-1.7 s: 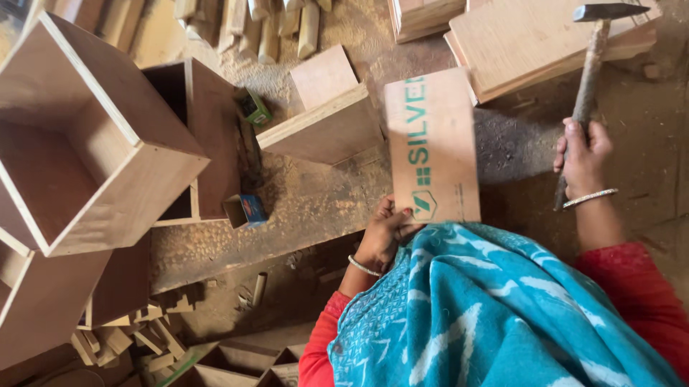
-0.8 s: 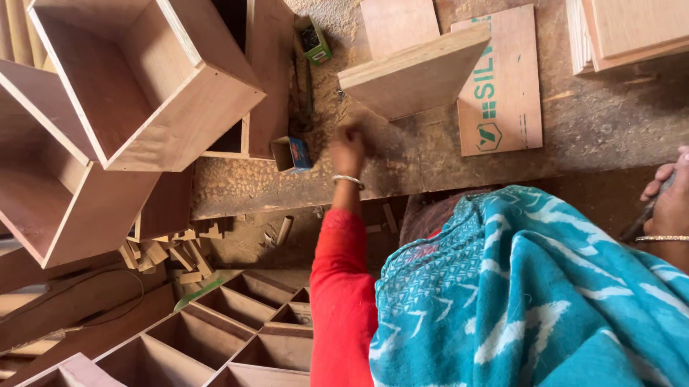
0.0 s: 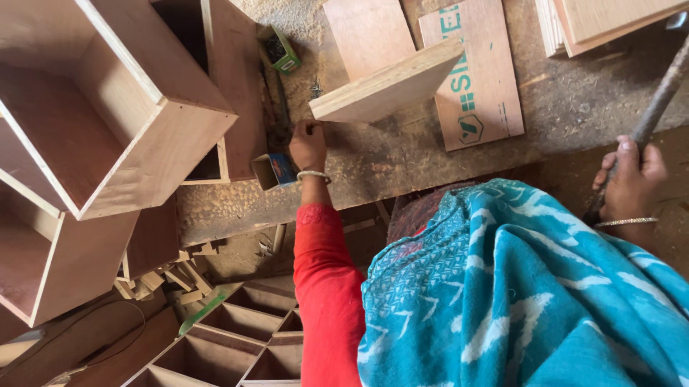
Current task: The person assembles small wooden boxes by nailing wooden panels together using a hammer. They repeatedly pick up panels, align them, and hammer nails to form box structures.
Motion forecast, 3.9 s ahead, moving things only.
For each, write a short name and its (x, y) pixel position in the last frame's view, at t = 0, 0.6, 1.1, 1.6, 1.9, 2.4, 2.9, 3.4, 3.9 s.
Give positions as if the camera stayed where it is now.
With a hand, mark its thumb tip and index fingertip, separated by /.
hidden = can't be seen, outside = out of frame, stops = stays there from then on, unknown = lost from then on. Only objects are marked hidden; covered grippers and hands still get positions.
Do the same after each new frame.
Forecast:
hammer: (660, 99) (644, 103) (610, 134) (561, 139) (556, 144) (553, 145) (531, 156) (537, 158) (531, 165)
left hand: (316, 125)/(313, 123) (310, 129)/(306, 127) (314, 124)/(307, 122) (480, 132)/(479, 128) (494, 131)/(494, 127) (494, 133)/(495, 129) (492, 133)/(493, 126) (492, 133)/(493, 126) (485, 134)/(488, 125)
right hand: (625, 145)/(617, 147) (613, 146)/(609, 157) (587, 177)/(583, 177) (554, 185)/(552, 192) (550, 189)/(550, 196) (551, 186)/(545, 190) (551, 196)/(557, 188) (557, 192)/(565, 187) (549, 199)/(559, 194)

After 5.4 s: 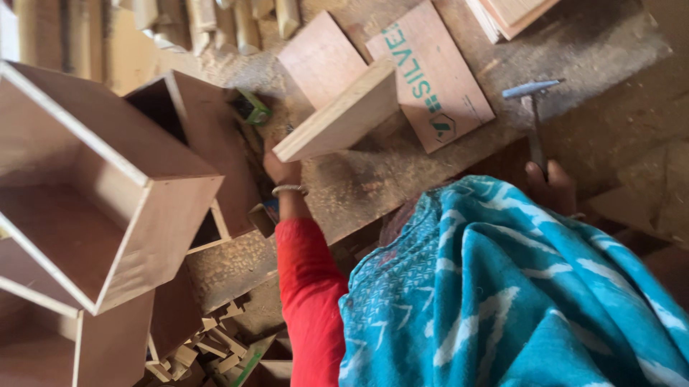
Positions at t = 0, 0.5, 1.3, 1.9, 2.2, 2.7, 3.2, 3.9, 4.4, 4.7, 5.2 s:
hammer: (533, 127) (532, 130) (540, 134) (533, 139) (532, 139) (492, 158) (481, 160) (521, 125) (499, 157) stops
thin plywood panel with green SILVER print: (433, 77) (433, 77) (433, 77) (433, 77) (433, 77) (433, 77) (433, 77) (433, 77) (450, 136) (430, 93) outside
left hand: (291, 140)/(287, 140) (371, 161)/(370, 158) (422, 149)/(420, 146) (423, 151)/(424, 148) (424, 151)/(424, 147) (426, 152)/(424, 148) (425, 154)/(424, 148) (424, 157)/(422, 156) (436, 197)/(437, 202) (411, 235)/(384, 198) (242, 171)/(151, 113)
right hand: (529, 166)/(536, 180) (525, 169)/(532, 177) (534, 172)/(541, 182) (532, 174)/(539, 183) (531, 174)/(539, 184) (511, 178)/(519, 175) (501, 175)/(512, 166) (538, 141)/(548, 149) (514, 131)/(492, 127) (536, 104)/(498, 92) (447, 47)/(415, 3)

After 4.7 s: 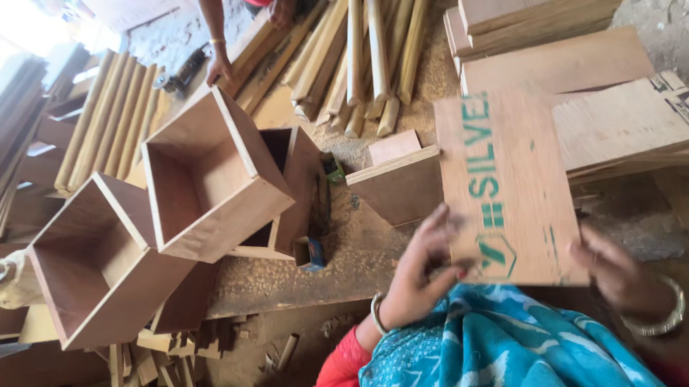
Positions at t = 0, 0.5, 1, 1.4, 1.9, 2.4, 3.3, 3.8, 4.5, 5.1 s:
hammer: (548, 221) (548, 221) hidden hidden hidden hidden hidden (593, 241) (582, 221) (456, 177)
thin plywood panel with green SILVER print: (508, 188) (458, 88) (443, 79) (408, 101) (405, 102) (405, 102) (408, 102) (414, 104) (417, 112) (421, 104)
left hand: (459, 272)/(455, 232) (394, 163)/(365, 116) (368, 177)/(365, 155) (390, 154)/(387, 126) (389, 154)/(387, 132) (390, 154)/(386, 130) (396, 153)/(391, 127) (397, 157)/(394, 132) (405, 157)/(401, 132) (407, 161)/(403, 138)
right hand: (577, 243)/(550, 227) (531, 162)/(525, 129) (505, 121)/(488, 106) (468, 132)/(460, 132) (465, 125)/(453, 126) (468, 123)/(464, 129) (476, 120)/(462, 121) (579, 265)/(617, 260) (569, 239)/(577, 207) (494, 205)/(497, 171)

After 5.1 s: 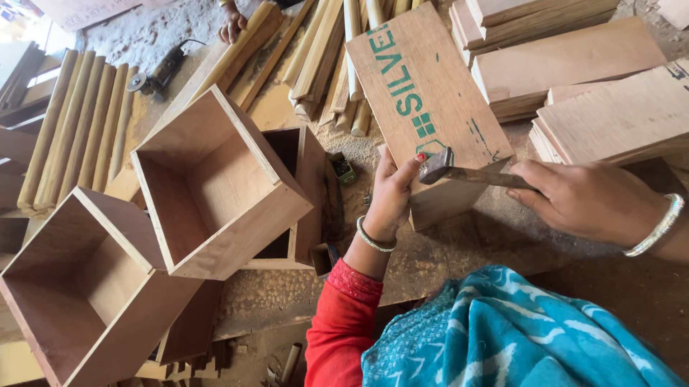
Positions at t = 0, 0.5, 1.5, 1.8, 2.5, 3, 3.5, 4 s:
hammer: (479, 176) (480, 174) (553, 130) (554, 135) (546, 130) outside (680, 134) (533, 163)
right hand: (519, 203)/(519, 168) (525, 189)/(529, 165) (559, 196)/(566, 192) (561, 165)/(568, 146) (539, 161)/(541, 162) (659, 161)/(651, 136) (580, 204)/(591, 186) (567, 201)/(577, 179)

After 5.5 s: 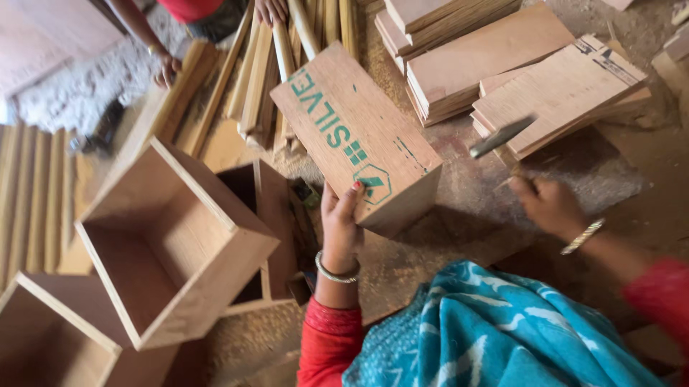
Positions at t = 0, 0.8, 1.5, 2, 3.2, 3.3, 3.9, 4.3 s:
hammer: (509, 161) hidden hidden hidden (484, 196) stops
thin plywood panel with green SILVER print: (355, 131) (401, 203) (462, 105) (385, 157) (347, 175) stops
thick plywood panel: (404, 206) (463, 198) (349, 131) hidden hidden hidden hidden hidden
thick plywood panel: (436, 9) hidden hidden hidden outside outside outside outside
left hand: (356, 185)/(348, 163) (311, 245)/(326, 235) (341, 333)/(342, 321) (371, 310)/(365, 299) (403, 287)/(391, 284) stops
right hand: (514, 184)/(520, 187) (384, 197)/(393, 201) (360, 153)/(367, 154) (368, 107)/(374, 108) (435, 20)/(457, 13) (439, 21)/(455, 15) (422, 13)/(442, 9) outside

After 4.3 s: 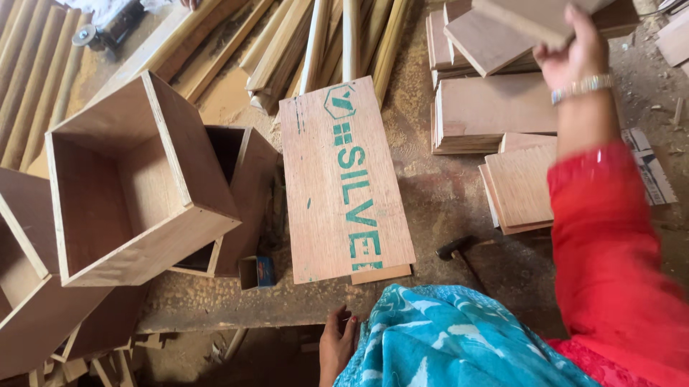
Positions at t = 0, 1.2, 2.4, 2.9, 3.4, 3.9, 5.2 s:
thin plywood panel with green SILVER print: (344, 177) (344, 177) (330, 169) (339, 163) (345, 177) (393, 195) (372, 173)
thick plywood panel: (533, 13) (376, 307) (361, 295) (359, 298) (364, 297) (381, 292) (379, 294)
left hand: (352, 318)/(343, 306) (351, 324)/(339, 307) (333, 299)/(331, 288) (332, 286)/(329, 275) (335, 283)/(335, 275) (307, 267)/(306, 262) (291, 271)/(291, 269)
right hand: (575, 3)/(571, 5) (399, 298)/(394, 285) (388, 269)/(372, 234) (399, 267)/(388, 235) (406, 270)/(397, 236) (437, 259)/(425, 227) (437, 260)/(424, 223)

